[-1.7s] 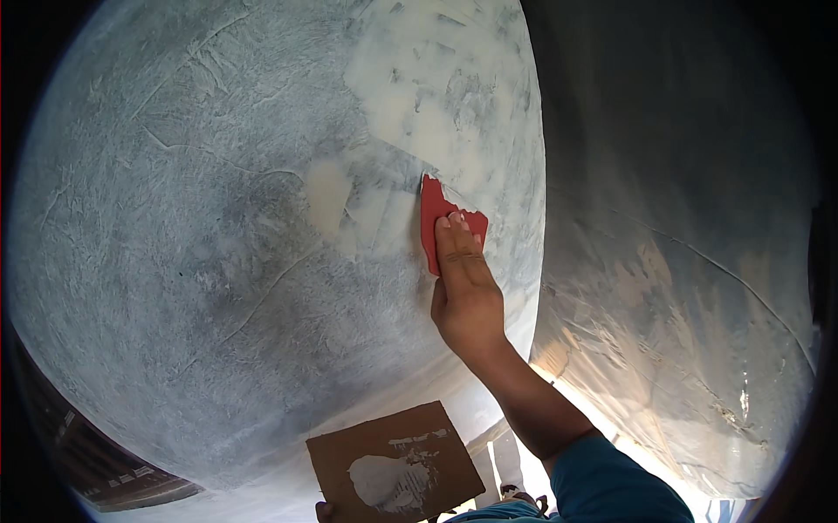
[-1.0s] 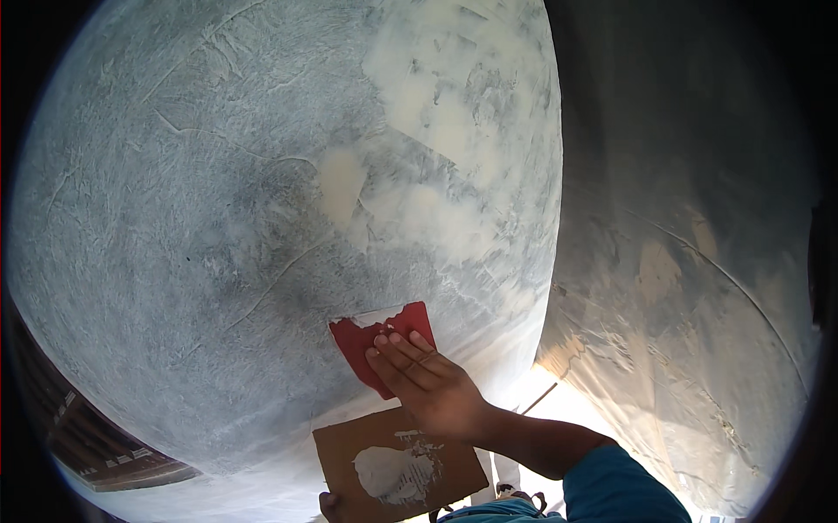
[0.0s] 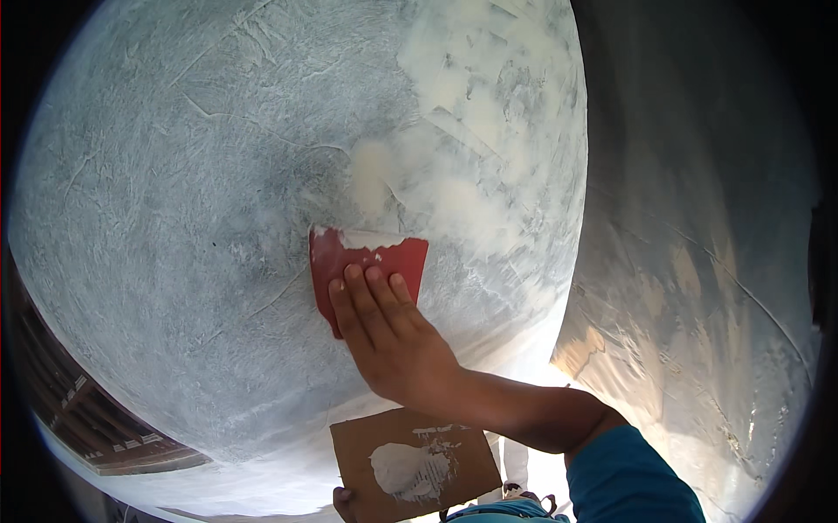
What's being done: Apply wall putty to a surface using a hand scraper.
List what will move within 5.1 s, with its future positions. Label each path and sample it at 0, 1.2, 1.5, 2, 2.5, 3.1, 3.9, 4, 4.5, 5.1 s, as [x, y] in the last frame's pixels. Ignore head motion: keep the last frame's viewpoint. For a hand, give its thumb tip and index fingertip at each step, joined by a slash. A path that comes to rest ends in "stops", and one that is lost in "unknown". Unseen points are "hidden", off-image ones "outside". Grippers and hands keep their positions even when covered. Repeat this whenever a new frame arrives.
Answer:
red plastic putty scraper: [365, 275] [423, 354] [504, 193] [507, 332] [567, 247] [539, 238] [411, 311] [398, 338] [363, 355] [375, 285]
brown cardboard palette with putty: [415, 464] [409, 453] [408, 450] [413, 454] [430, 443] [450, 445] [422, 451] [418, 451] [412, 453] [408, 451]
right hand: [372, 320]/[352, 270] [449, 375]/[428, 346] [505, 256]/[508, 203] [518, 358]/[514, 327] [556, 283]/[563, 249] [544, 273]/[545, 224] [430, 330]/[404, 293] [433, 348]/[404, 310] [404, 361]/[369, 323] [417, 316]/[380, 278]

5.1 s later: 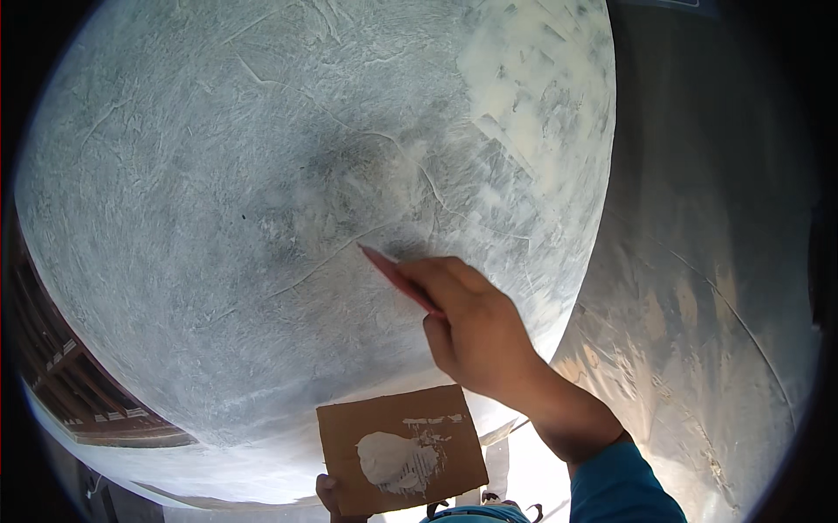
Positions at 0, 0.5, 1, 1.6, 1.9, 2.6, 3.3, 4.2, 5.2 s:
red plastic putty scraper: [401, 280] [413, 341] [442, 303] [415, 316] [527, 92] [406, 142] [457, 335] [533, 244] [538, 370]
brown cardboard palette with putty: [401, 450] [397, 454] [412, 452] [417, 453] [418, 456] [410, 451] [404, 450] hidden hidden
left hand: [323, 477]/[351, 448] [330, 479]/[359, 451] [342, 488]/[373, 461] [340, 494]/[369, 467] [336, 492]/[365, 466] [328, 491]/[356, 467] [325, 479]/[350, 447] unknown
right hand: [437, 314]/[407, 273] [456, 351]/[430, 311] [477, 310]/[459, 275] [452, 322]/[427, 287] [545, 136]/[527, 98] [442, 178]/[429, 150] [477, 358]/[460, 331] [523, 278]/[540, 233] [544, 384]/[545, 364]

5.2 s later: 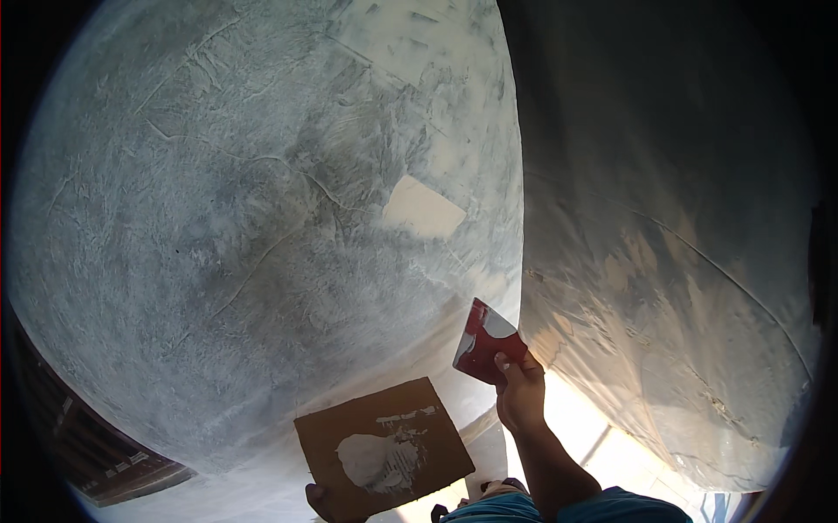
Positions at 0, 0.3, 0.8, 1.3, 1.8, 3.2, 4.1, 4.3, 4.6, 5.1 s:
red plastic putty scraper: [488, 344] [451, 237] [378, 304] [363, 304] [355, 337] [403, 276] [496, 379] [500, 403] [504, 417] [513, 330]
brown cardboard palette with putty: hidden [375, 448] [366, 451] [357, 454] [356, 457] [370, 451] [395, 446] [401, 456] [406, 475] [415, 453]
right hand: [498, 356]/[495, 337] [456, 274]/[456, 223] [387, 332]/[368, 296] [373, 331]/[349, 299] [367, 375]/[344, 343] [414, 316]/[396, 270] [513, 388]/[505, 364] [520, 410]/[508, 384] [518, 434]/[512, 404] [532, 329]/[516, 310]

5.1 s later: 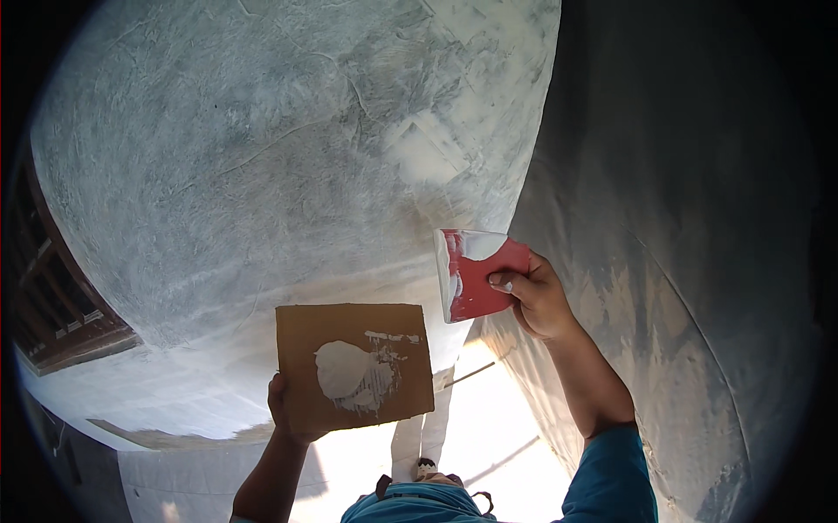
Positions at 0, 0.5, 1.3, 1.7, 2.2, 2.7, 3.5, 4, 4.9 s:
red plastic putty scraper: [481, 273] [487, 335] [450, 367] [464, 360] [480, 328] [447, 281] [320, 160] [364, 126] [387, 120]
brown cardboard palette with putty: [355, 366] [386, 361] [412, 350] [405, 351] [391, 366] [336, 376] [280, 377] hidden hidden
left hand: [275, 374]/[329, 350] [301, 390]/[339, 357] [331, 362]/[371, 338] [336, 371]/[369, 345] [315, 392]/[343, 363] [259, 399]/[290, 368] [212, 394]/[237, 363] unknown
right hand: [498, 279]/[489, 256] [505, 345]/[500, 322] [470, 387]/[462, 374] [485, 366]/[480, 358] [497, 335]/[491, 311] [464, 292]/[458, 277] [317, 196]/[318, 144] [354, 168]/[359, 113] [381, 169]/[393, 113]

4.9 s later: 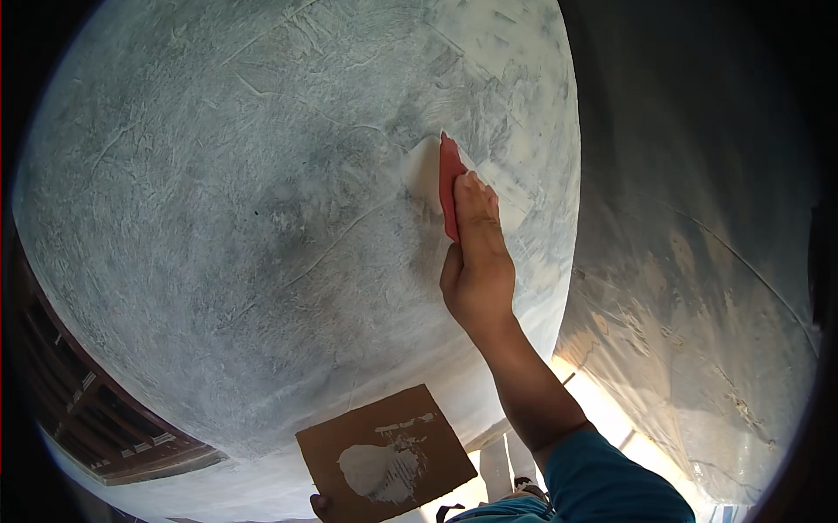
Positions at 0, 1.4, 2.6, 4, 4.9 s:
red plastic putty scraper: [457, 187] [501, 186] [395, 316] [545, 314] [494, 308]
right hand: [461, 238]/[465, 179] [494, 231]/[499, 181] [406, 349]/[383, 318] [554, 328]/[554, 306] [519, 331]/[506, 293]

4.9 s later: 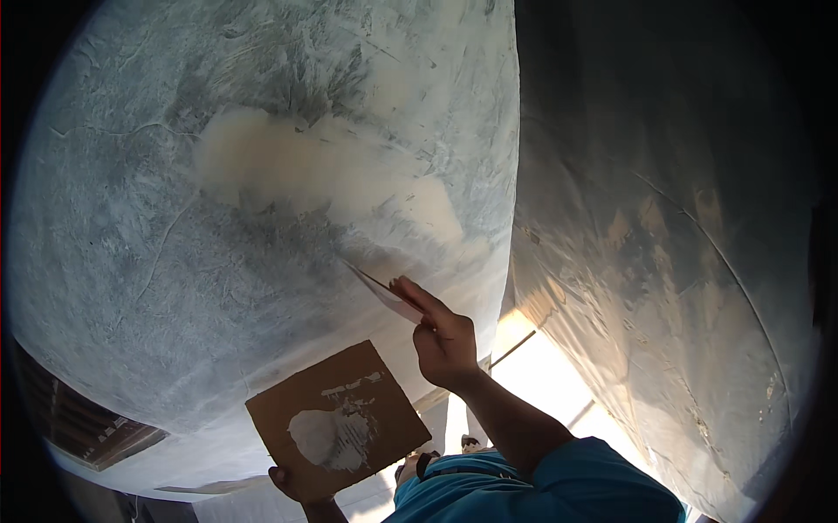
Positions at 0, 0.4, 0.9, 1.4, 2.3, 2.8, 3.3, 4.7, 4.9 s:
red plastic putty scraper: [389, 295] [465, 218] [444, 219] [411, 241] [426, 215] [386, 220] [476, 240] [480, 360] [488, 313]
brown cardboard palette with putty: [338, 422] [352, 414] [335, 421] [331, 425] [325, 425] [322, 425] [325, 425] [360, 420] [365, 414]
left hand: [275, 469]/[287, 426] [287, 465]/[296, 417] [269, 468]/[279, 423] [267, 466]/[279, 423] [261, 462]/[272, 420] [259, 465]/[271, 422] [260, 461]/[274, 421] [286, 448]/[302, 413] [298, 449]/[314, 413]
right hand: [423, 324]/[403, 279] [475, 253]/[482, 214] [440, 263]/[442, 214] [411, 282]/[400, 239] [432, 257]/[426, 209] [399, 260]/[379, 216] [476, 277]/[483, 236] [491, 376]/[496, 353] [497, 335]/[495, 304]

